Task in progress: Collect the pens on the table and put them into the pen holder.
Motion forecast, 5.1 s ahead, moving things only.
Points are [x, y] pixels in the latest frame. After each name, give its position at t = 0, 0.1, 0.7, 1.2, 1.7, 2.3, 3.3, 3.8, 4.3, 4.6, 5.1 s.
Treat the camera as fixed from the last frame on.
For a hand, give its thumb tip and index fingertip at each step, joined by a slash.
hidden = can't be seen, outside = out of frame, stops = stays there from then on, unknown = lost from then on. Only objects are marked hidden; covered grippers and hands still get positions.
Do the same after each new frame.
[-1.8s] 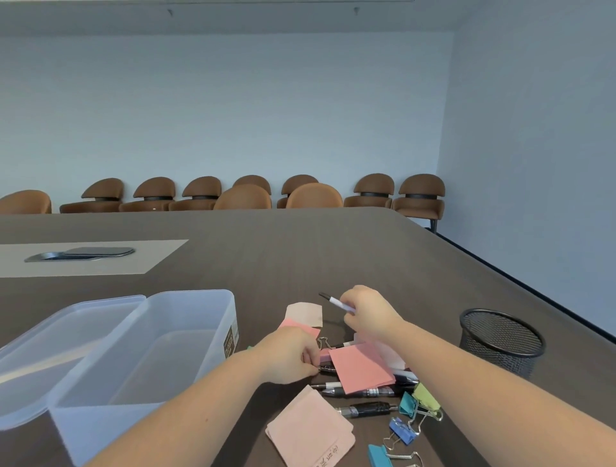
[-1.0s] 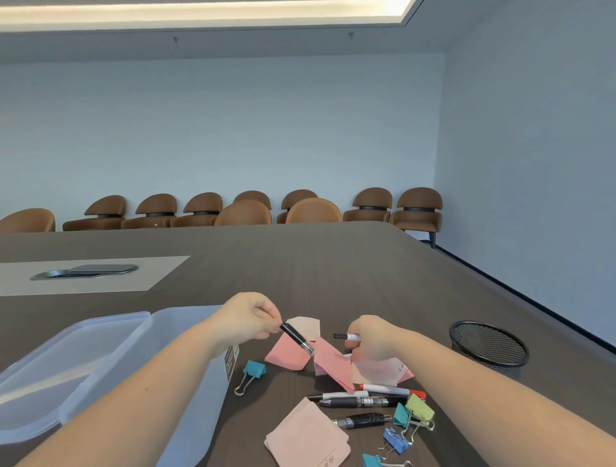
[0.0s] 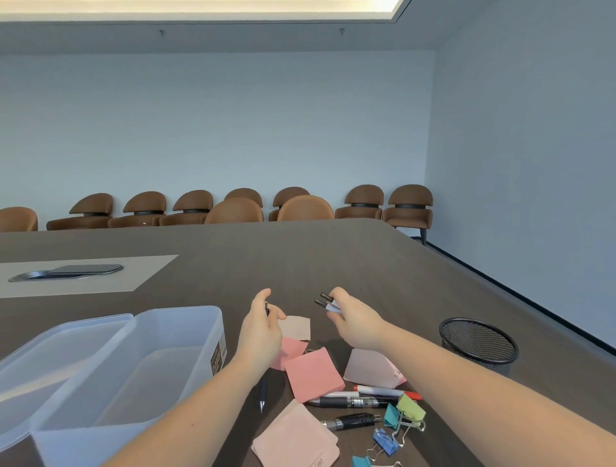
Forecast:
white marker pens: [333, 306] [335, 310] [376, 365] [370, 362] [363, 342] [376, 314] [332, 371] [341, 354] [346, 311] [343, 333] [344, 329]
black pens: [265, 356] [264, 356] [307, 331] [330, 372] [357, 396] [344, 356] [286, 309] [280, 311] [278, 310] [290, 328] [287, 313]
bright pink sticky notes: [314, 375] [314, 375] [314, 375] [314, 375] [314, 375] hidden [305, 390] [316, 368] [321, 388] stops
left hand: [270, 311]/[269, 286] [271, 307]/[273, 290] [316, 328]/[310, 341] [347, 413]/[338, 394] [341, 420]/[338, 400] [341, 368]/[335, 368] [294, 315]/[293, 313] [290, 309]/[289, 319] [292, 308]/[287, 319] [306, 325]/[301, 334] [303, 305]/[299, 328]
right hand: [330, 310]/[333, 309] [332, 316]/[338, 313] [388, 390]/[388, 374] [374, 377]/[385, 371] [356, 350]/[371, 352] [362, 319]/[376, 325] [335, 393]/[337, 380] [357, 352]/[351, 350] [322, 307]/[343, 323] [313, 332]/[334, 341] [320, 317]/[339, 339]

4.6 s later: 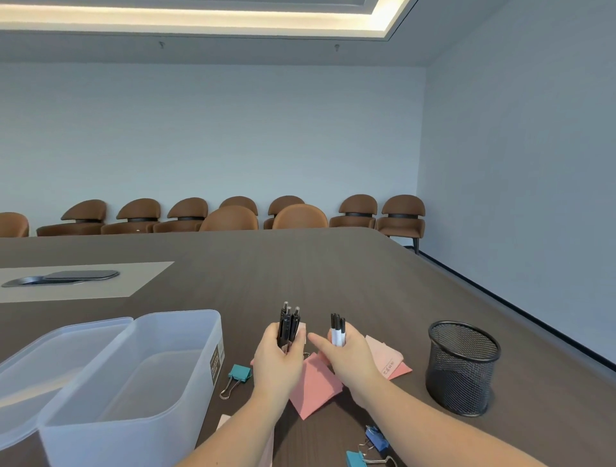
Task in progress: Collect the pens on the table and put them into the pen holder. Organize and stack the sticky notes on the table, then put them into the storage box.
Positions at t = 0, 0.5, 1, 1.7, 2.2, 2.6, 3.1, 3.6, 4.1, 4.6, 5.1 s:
white marker pens: [338, 334] [338, 330] [434, 278] [476, 321] [466, 355] stops
black pens: [287, 330] [284, 316] [377, 261] [454, 323] [444, 332] stops
pale pink sticky note stack with writing: [262, 446] [262, 446] [262, 446] [262, 446] [262, 446] [262, 446] outside [252, 433] [306, 386] [318, 405] [289, 374]
bright pink sticky notes: [315, 386] [315, 386] [315, 386] [315, 386] [315, 386] [315, 386] [315, 386] [315, 386] [315, 386] [307, 372] hidden
loose pale pink sticky notes: [384, 358] [384, 358] [384, 358] [384, 358] [384, 358] [384, 358] [366, 418] [363, 394] [353, 380] [354, 374] [352, 370]
left hand: [302, 327]/[298, 336] [300, 308]/[296, 330] [392, 241]/[387, 262] [459, 270]/[447, 285] [408, 262]/[404, 269] [323, 358]/[307, 359] [276, 444]/[249, 395] [267, 398]/[261, 396] [311, 352]/[291, 342] [317, 390]/[287, 372] [272, 352]/[271, 357]
right hand: [309, 334]/[329, 343] [316, 320]/[334, 341] [405, 252]/[419, 275] [452, 287]/[462, 298] [425, 268]/[423, 268] [350, 337]/[350, 333] [347, 371]/[350, 349] [353, 353]/[372, 338] [353, 374]/[376, 360] [354, 375]/[371, 336] [354, 377]/[369, 351]

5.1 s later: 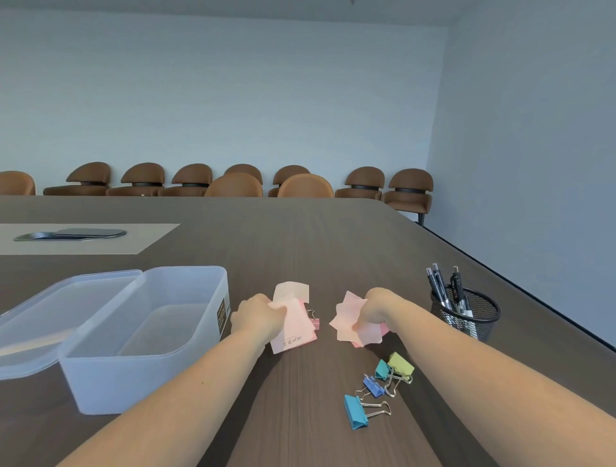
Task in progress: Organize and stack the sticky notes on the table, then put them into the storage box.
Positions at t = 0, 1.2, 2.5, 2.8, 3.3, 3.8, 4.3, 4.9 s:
pale pink sticky note stack with writing: [294, 325] [283, 321] [281, 327] [280, 306] [297, 296] [317, 292] [319, 292] [325, 294]
loose pale pink sticky notes: [356, 320] [322, 279] [305, 278] [308, 265] [320, 294] hidden hidden hidden
left hand: [277, 307]/[275, 312] [265, 309]/[266, 310] [278, 320]/[270, 314] [273, 293]/[267, 294] [297, 287]/[287, 282] [317, 292]/[313, 281] [315, 301]/[308, 282] [331, 315]/[330, 291]
right hand: [355, 334]/[370, 312] [319, 280]/[325, 275] [303, 279]/[312, 274] [306, 268]/[308, 264] [318, 295]/[317, 289] [322, 303]/[325, 266] [338, 303]/[326, 280] [333, 293]/[331, 265]

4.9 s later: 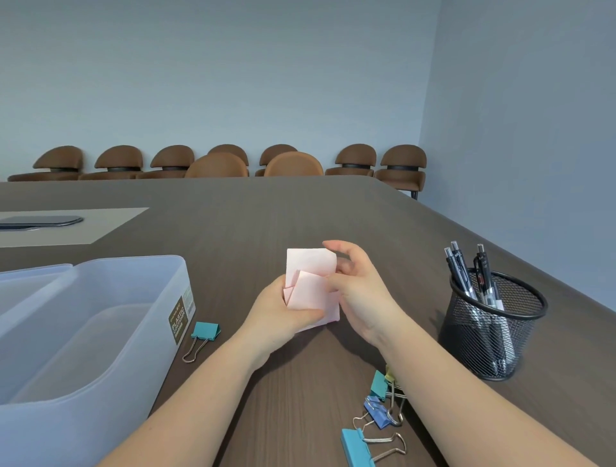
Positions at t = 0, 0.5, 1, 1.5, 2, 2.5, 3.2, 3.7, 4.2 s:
pale pink sticky note stack with writing: [312, 287] [313, 292] [310, 299] [314, 295] [312, 298] [314, 302] [301, 301] [299, 297] [276, 259]
left hand: [321, 312]/[319, 281] [327, 306]/[319, 273] [327, 300]/[314, 281] [334, 305]/[320, 260] [330, 303]/[317, 264] [307, 286]/[308, 290] [297, 277]/[295, 267] [298, 295]/[297, 278] [268, 259]/[281, 247]
right hand: [323, 284]/[319, 248] [327, 242]/[318, 262] [317, 250]/[313, 261] [323, 249]/[314, 259] [320, 258]/[311, 254] [324, 256]/[307, 272] [318, 313]/[293, 272] [326, 307]/[302, 279] [326, 272]/[309, 242]

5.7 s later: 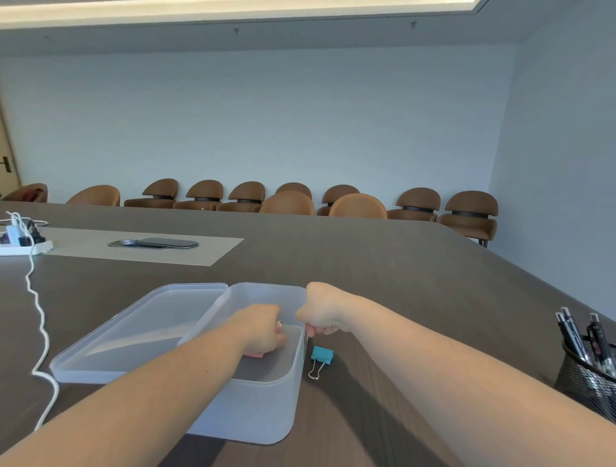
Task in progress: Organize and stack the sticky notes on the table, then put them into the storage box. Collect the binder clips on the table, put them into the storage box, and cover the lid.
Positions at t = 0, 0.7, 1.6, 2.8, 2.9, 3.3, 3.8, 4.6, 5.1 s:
teal binder clip: [321, 356] [321, 356] hidden [379, 374] [388, 373] [387, 385] [385, 406] hidden hidden
large light blue binder clip: outside outside outside outside outside outside outside [484, 466] [440, 427]
small dark blue binder clip: [494, 458] [494, 458] [494, 458] [494, 458] [494, 458] [494, 458] [494, 458] [482, 442] [489, 441]
yellow and teal binder clips: [493, 430] [493, 430] [493, 430] [486, 402] [486, 400] [503, 417] [532, 447] hidden hidden
left hand: [282, 331]/[271, 327] [270, 326]/[262, 332] [364, 352]/[355, 336] [399, 341]/[383, 321] [417, 349]/[398, 320] [398, 342]/[391, 335] [412, 378]/[423, 397] outside/[473, 461] [453, 454]/[434, 426]
right hand: [311, 315]/[312, 331] [309, 315]/[313, 332] [452, 393]/[449, 380] [461, 344]/[486, 380] [458, 343]/[487, 381] [446, 344]/[477, 379] [441, 390]/[485, 420] [484, 439]/[476, 428] [465, 406]/[495, 420]

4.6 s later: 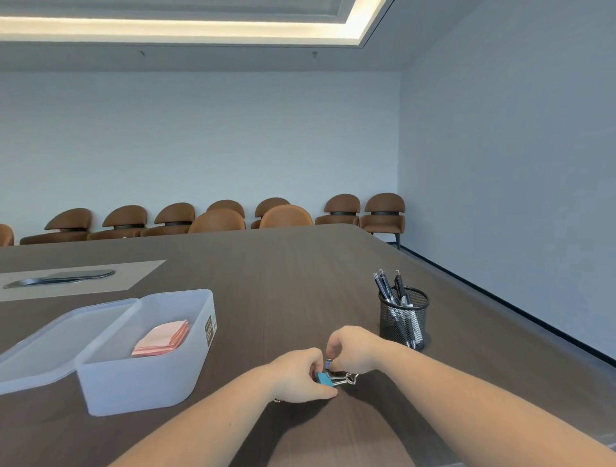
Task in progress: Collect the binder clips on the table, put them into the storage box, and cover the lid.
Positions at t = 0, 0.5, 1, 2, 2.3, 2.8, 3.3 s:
large light blue binder clip: [326, 379] [302, 363] [276, 319] hidden hidden hidden hidden
small dark blue binder clip: [329, 366] [334, 364] [315, 333] [168, 340] hidden hidden hidden
translucent storage box lid: [58, 342] [58, 342] [58, 342] [58, 342] [58, 342] [71, 337] [121, 288]
left hand: [336, 392]/[317, 376] [307, 376]/[293, 361] [281, 325]/[266, 315] [164, 355]/[148, 348] [143, 333]/[141, 333] [75, 376]/[86, 409] [66, 338]/[80, 320]
right hand: [329, 362]/[329, 359] [322, 347]/[336, 349] [310, 315]/[320, 318] [171, 324]/[166, 329] [183, 317]/[178, 323] [203, 336]/[199, 345] [228, 331]/[210, 331]

